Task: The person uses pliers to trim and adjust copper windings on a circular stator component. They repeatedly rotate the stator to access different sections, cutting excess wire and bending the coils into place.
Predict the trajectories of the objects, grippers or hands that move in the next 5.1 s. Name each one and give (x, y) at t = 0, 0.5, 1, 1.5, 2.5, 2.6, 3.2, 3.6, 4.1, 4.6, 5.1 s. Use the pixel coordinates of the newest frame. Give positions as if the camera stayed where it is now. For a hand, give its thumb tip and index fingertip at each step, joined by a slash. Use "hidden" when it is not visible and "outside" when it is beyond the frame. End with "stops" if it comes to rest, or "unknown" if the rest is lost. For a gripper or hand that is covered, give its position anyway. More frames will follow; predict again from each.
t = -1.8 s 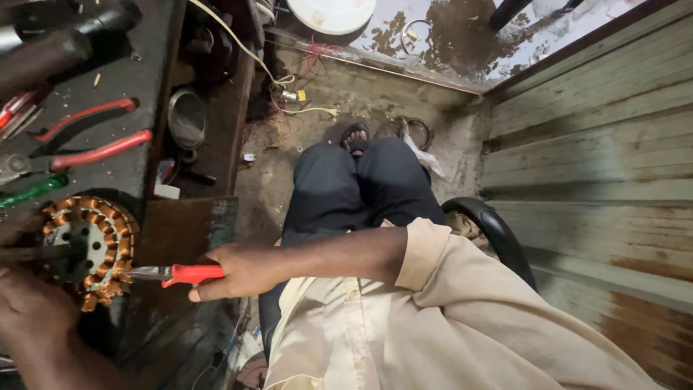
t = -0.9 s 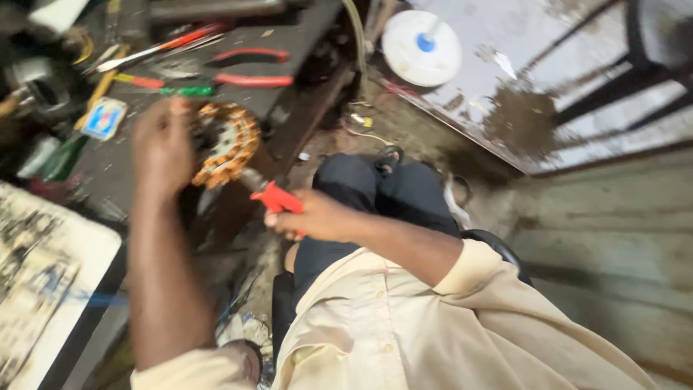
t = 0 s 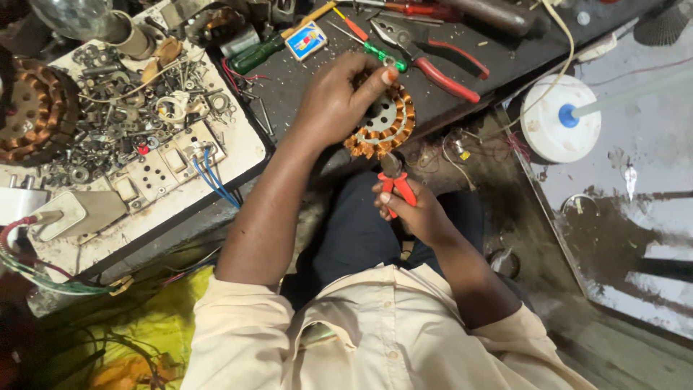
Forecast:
red-handled cutting pliers: (395, 185) (403, 186) (408, 184) (401, 183) (381, 179) (388, 177) (392, 206) (426, 208) (421, 181) stops
left hand: (393, 75)/(377, 72) (397, 76)/(379, 63) (398, 69)/(378, 71) (394, 68)/(377, 72) (383, 61)/(378, 66) (379, 54)/(378, 64) (385, 69)/(375, 68) (398, 77)/(385, 62) (402, 75)/(389, 56) (405, 76)/(391, 58) (405, 79)/(392, 61)
right hand: (384, 196)/(377, 191) (395, 205)/(383, 195) (410, 200)/(392, 186) (396, 196)/(380, 193) (358, 193)/(357, 190) (370, 176)/(370, 172) (388, 216)/(381, 201) (411, 229)/(405, 218) (419, 198)/(427, 166) (421, 196)/(433, 161) (423, 191)/(434, 159)

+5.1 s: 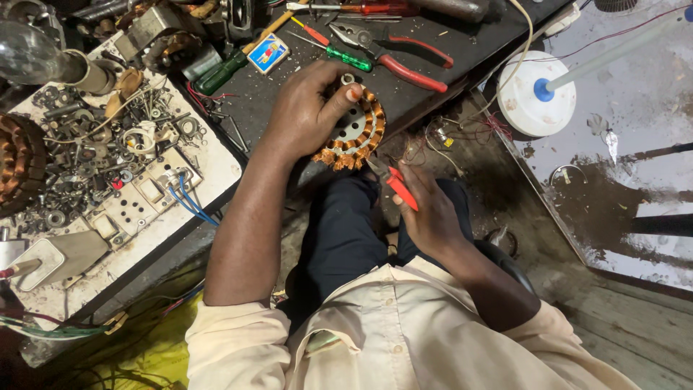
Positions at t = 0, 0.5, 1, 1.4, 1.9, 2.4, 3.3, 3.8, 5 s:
left hand: (361, 90)/(349, 74) (365, 96)/(354, 89) (359, 97)/(360, 75) (360, 102)/(361, 68) (362, 104)/(358, 63) (362, 105)/(359, 60) (361, 113)/(359, 60) (360, 118)/(361, 64) (362, 105)/(362, 65)
right hand: (397, 197)/(404, 164) (396, 199)/(384, 183) (407, 194)/(382, 194) (410, 195)/(400, 183) (407, 206)/(405, 187) (402, 203)/(400, 185) (402, 198)/(401, 170) (401, 193)/(395, 179) (382, 215)/(376, 205)

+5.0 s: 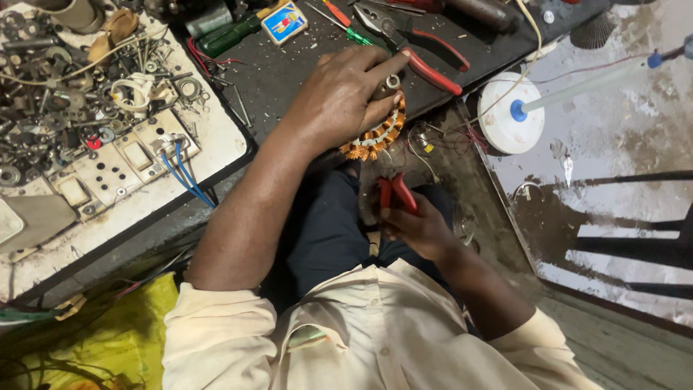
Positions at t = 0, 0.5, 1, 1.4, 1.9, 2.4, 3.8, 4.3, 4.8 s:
red-handled cutting pliers: (394, 188) (389, 176) (402, 188) (411, 182) (413, 177) (403, 187) (376, 179) (377, 171) (393, 207)
left hand: (395, 99)/(402, 57) (389, 88)/(394, 38) (396, 101)/(406, 48) (393, 114)/(415, 60) (392, 116)/(416, 62) (394, 117)/(414, 65) (391, 83)/(391, 35) (388, 79)/(385, 31) (386, 78)/(380, 28)
right hand: (387, 213)/(379, 201) (372, 191)/(372, 178) (407, 199)/(391, 208) (415, 189)/(408, 203) (417, 181)/(405, 197) (408, 188)/(392, 186) (355, 186)/(359, 177) (363, 174)/(361, 167) (398, 213)/(385, 200)

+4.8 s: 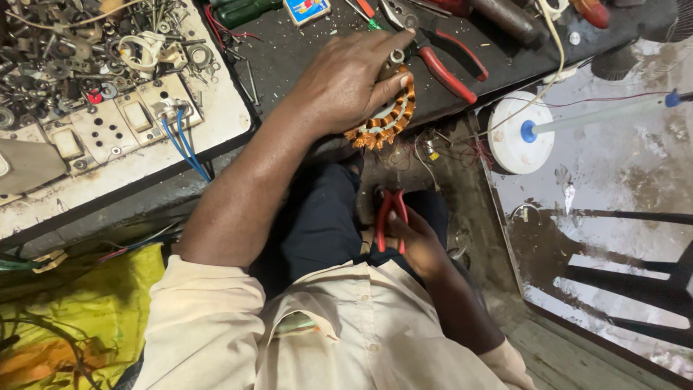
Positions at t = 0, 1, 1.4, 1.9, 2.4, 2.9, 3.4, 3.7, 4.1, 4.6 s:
copper-wound stator with shaft: (381, 110) (384, 112) (383, 112) (382, 116) (375, 124) stops
red-handled cutting pliers: (391, 211) (406, 191) (409, 175) (418, 170) (410, 171) (407, 181) (391, 184) (388, 182) (393, 178) (388, 175)
left hand: (406, 78)/(408, 25) (413, 94)/(420, 42) (414, 97)/(419, 44) (416, 98)/(420, 49) (418, 106)/(425, 57) (419, 108)/(422, 58) (416, 119)/(431, 64) (416, 118)/(434, 65) (421, 116)/(433, 64) (417, 111)/(427, 59)
right hand: (395, 218)/(384, 203) (405, 211)/(398, 195) (410, 196)/(401, 173) (426, 190)/(416, 182) (422, 184)/(412, 184) (409, 194)/(397, 191) (376, 203)/(376, 187) (375, 201)/(373, 182) (381, 198)/(376, 192) (372, 192)/(374, 178)

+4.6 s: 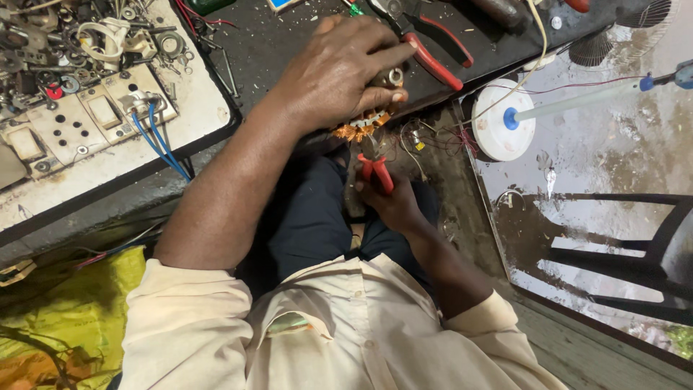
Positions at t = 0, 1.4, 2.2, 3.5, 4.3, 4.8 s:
copper-wound stator with shaft: (362, 117) (368, 104) (367, 98) (382, 110) (381, 102) (372, 97)
red-handled cutting pliers: (375, 169) (380, 163) (384, 155) (415, 199) (427, 172) (459, 87)
left hand: (401, 102)/(410, 47) (398, 74)/(399, 30) (394, 63)/(373, 43) (403, 88)/(363, 37) (404, 76)/(362, 42) (402, 76)/(366, 65)
right hand: (360, 187)/(360, 173) (365, 172)/(368, 166) (369, 175)/(370, 157) (400, 214)/(393, 200) (407, 193)/(404, 176) (444, 109)/(486, 68)

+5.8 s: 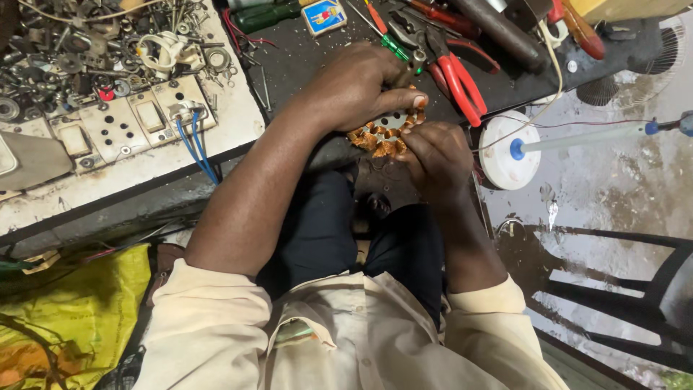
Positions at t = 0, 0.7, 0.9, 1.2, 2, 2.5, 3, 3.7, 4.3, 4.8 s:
left hand: (422, 105)/(396, 93) (419, 115)/(391, 97) (416, 118)/(396, 95) (415, 116)/(396, 97) (417, 110)/(396, 100) (421, 113)/(399, 97) (421, 115)/(402, 97) (424, 115)/(395, 100) stops
right hand: (396, 150)/(406, 134) (393, 157)/(404, 140) (399, 157)/(406, 144) (405, 154)/(409, 145) (377, 161)/(409, 136) (389, 155)/(405, 143) (389, 153)/(395, 146) (360, 160)/(403, 133) (378, 148)/(401, 139) (383, 144)/(397, 142)

